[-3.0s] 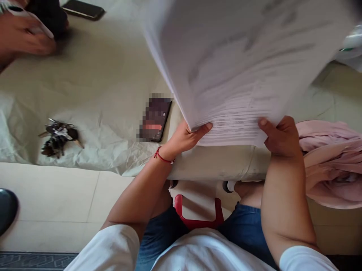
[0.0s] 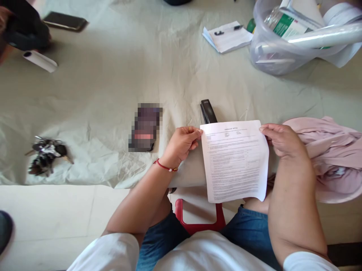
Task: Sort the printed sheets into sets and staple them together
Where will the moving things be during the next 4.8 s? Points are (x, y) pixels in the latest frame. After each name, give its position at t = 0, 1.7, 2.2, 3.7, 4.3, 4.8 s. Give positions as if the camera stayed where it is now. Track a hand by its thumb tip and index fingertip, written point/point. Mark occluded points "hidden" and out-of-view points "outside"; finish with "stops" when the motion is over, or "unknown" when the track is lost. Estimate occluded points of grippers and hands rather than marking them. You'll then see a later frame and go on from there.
printed text sheets: (235, 160) (236, 160) (228, 161) (216, 167) (215, 168) (214, 171)
black stapler: (208, 112) (208, 112) (208, 112) (208, 112) (210, 121) (210, 122)
left hand: (205, 131)/(200, 136) (207, 140)/(206, 146) (204, 141)/(204, 148) (198, 150)/(199, 156) stops

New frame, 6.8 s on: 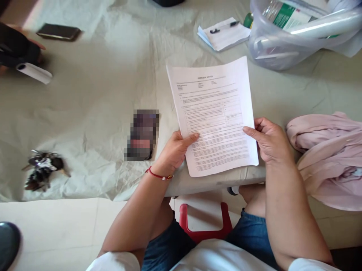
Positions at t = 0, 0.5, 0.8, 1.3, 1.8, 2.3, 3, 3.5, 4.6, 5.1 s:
printed text sheets: (215, 118) (223, 113) (253, 94) (274, 84) (259, 94) (236, 108) (243, 103) (254, 99) (228, 125) (236, 120)
stack of printed sheets: hidden (187, 138) (198, 131) (205, 126) (200, 127) (193, 132) (194, 129) (196, 128) (181, 121) (182, 125)
left hand: (204, 132)/(205, 129) (193, 126)/(192, 129) (194, 127)/(193, 126) (193, 126)/(192, 125) (192, 125)/(190, 126) (193, 133)/(192, 127) (194, 132)/(189, 126) (194, 133)/(189, 127) (196, 132)/(191, 125) (189, 123)/(188, 126)

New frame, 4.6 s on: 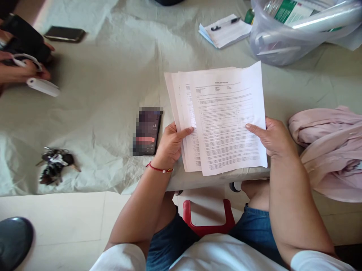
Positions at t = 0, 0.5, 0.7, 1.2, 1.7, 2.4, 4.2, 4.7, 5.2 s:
printed text sheets: (229, 120) (237, 116) (250, 108) (266, 96) (265, 97) (240, 113) (244, 107) (257, 96) (300, 68)
stack of printed sheets: (184, 117) (185, 121) (193, 124) (199, 124) (198, 124) (182, 121) (191, 132) stops
stamped invoice sheet: hidden hidden hidden hidden hidden hidden (174, 114) (177, 126) (180, 136)
left hand: (198, 127)/(193, 122) (192, 119)/(190, 123) (192, 121)/(191, 122) (191, 125)/(188, 123) (191, 129)/(188, 124) (194, 128)/(190, 124) (172, 130)/(160, 146) unknown
right hand: (240, 125)/(244, 122) (250, 121)/(254, 118) (263, 117)/(266, 111) (276, 113)/(282, 106) (274, 113)/(280, 105) (254, 119)/(258, 112) (257, 115)/(260, 107) (267, 109)/(273, 100) (303, 108)/(314, 100)

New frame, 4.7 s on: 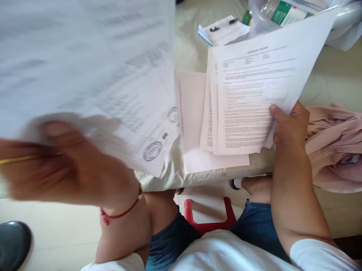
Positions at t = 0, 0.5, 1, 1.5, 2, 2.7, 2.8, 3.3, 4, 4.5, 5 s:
printed text sheets: (257, 94) (297, 68) (293, 68) (245, 105) (237, 115) (238, 109) (239, 110) (233, 118) (259, 97) (249, 104) (235, 110)
stack of printed sheets: (195, 128) (195, 128) (195, 128) (192, 128) (184, 115) (177, 113) (176, 114) (180, 115) (192, 125) (184, 121) (183, 119)
stamped invoice sheet: (181, 123) (184, 134) (218, 124) (207, 164) hidden hidden hidden hidden hidden hidden hidden
right hand: (267, 107)/(273, 98) (300, 106)/(311, 97) (284, 105)/(294, 98) (260, 113)/(264, 106) (250, 119)/(254, 111) (254, 115)/(257, 110) (252, 116)/(255, 111) (249, 118)/(253, 115) (270, 111)/(279, 102) (259, 113)/(266, 105) (251, 115)/(255, 108)

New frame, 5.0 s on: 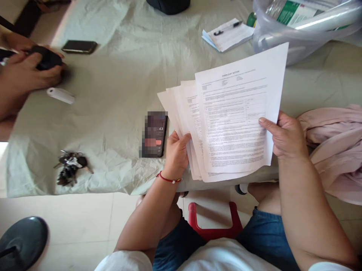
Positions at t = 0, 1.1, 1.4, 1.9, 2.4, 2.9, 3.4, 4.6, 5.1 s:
printed text sheets: (239, 113) (243, 111) (266, 100) (274, 93) (239, 118) (238, 122) (235, 122) (228, 135) (237, 123)
stack of printed sheets: (186, 124) (186, 122) (206, 126) (208, 125) (186, 122) (186, 122) (183, 120) (179, 113) (187, 125)
left hand: (196, 131)/(191, 124) (199, 128)/(191, 122) (198, 130)/(190, 125) (199, 131)/(191, 126) (198, 131)/(191, 124) (198, 131)/(191, 125) (199, 131)/(191, 124) (198, 128)/(194, 127) (192, 127)/(188, 131)
right hand: (255, 119)/(260, 111) (258, 119)/(262, 112) (278, 111)/(283, 107) (286, 109)/(294, 102) (258, 116)/(260, 116) (261, 115)/(268, 119) (255, 118)/(263, 120) (248, 121)/(252, 117) (257, 116)/(264, 118)

